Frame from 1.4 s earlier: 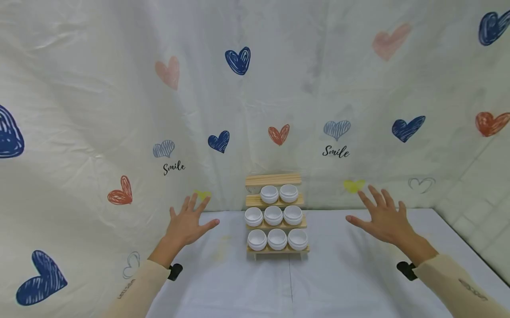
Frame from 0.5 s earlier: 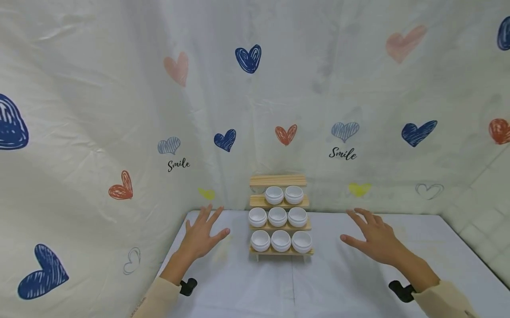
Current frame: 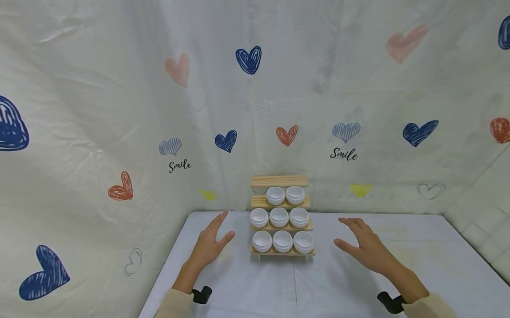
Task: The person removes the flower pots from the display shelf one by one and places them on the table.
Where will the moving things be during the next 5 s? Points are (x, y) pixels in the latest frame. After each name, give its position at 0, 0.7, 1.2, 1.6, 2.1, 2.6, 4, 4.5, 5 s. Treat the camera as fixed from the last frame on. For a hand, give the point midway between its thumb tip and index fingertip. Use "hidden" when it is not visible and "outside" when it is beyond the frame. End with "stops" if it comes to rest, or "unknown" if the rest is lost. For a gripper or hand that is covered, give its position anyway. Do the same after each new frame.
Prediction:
left hand: (237, 223) (244, 222) (250, 221) (255, 222) (257, 222) stops
right hand: (344, 231) (332, 235) (323, 221) (321, 206) (318, 194) (311, 193) (303, 196) stops

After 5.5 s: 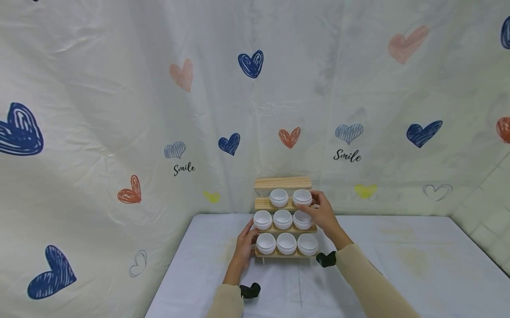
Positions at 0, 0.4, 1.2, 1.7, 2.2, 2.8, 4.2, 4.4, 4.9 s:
small white flower pot: (302, 198) (305, 197) (318, 198) (322, 202) (327, 207) (330, 213) (331, 225) stops
right hand: (310, 198) (312, 195) (324, 198) (329, 202) (334, 206) (338, 213) (339, 225) stops

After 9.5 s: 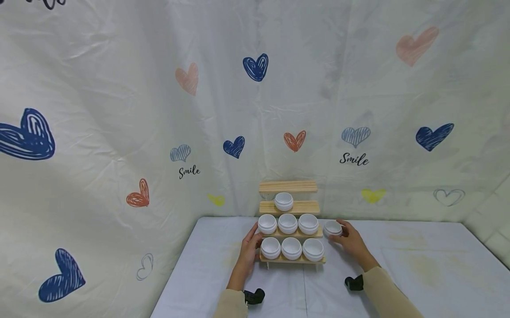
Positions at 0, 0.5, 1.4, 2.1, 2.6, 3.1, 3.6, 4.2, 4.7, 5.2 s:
right hand: (341, 229) (342, 228) (351, 225) (331, 203) (314, 199) (302, 197) (297, 199) (294, 200) stops

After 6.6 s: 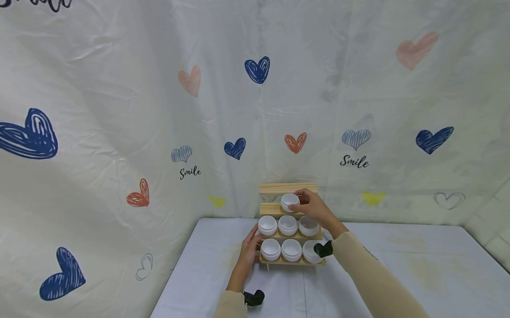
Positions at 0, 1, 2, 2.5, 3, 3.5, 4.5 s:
small white flower pot: (290, 202) (294, 202) (302, 200) (303, 201) (302, 201) (303, 201) (312, 205)
right hand: (298, 201) (302, 200) (309, 199) (310, 199) (310, 199) (311, 199) (320, 204)

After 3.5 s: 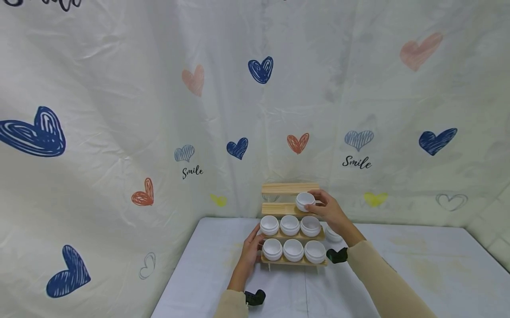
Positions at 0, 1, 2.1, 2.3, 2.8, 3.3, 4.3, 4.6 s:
small white flower pot: (305, 201) (315, 205) (334, 214) (337, 216) (341, 220) (345, 221) (350, 225) (352, 226)
right hand: (313, 199) (322, 204) (342, 212) (344, 214) (349, 218) (352, 220) (358, 224) (359, 226)

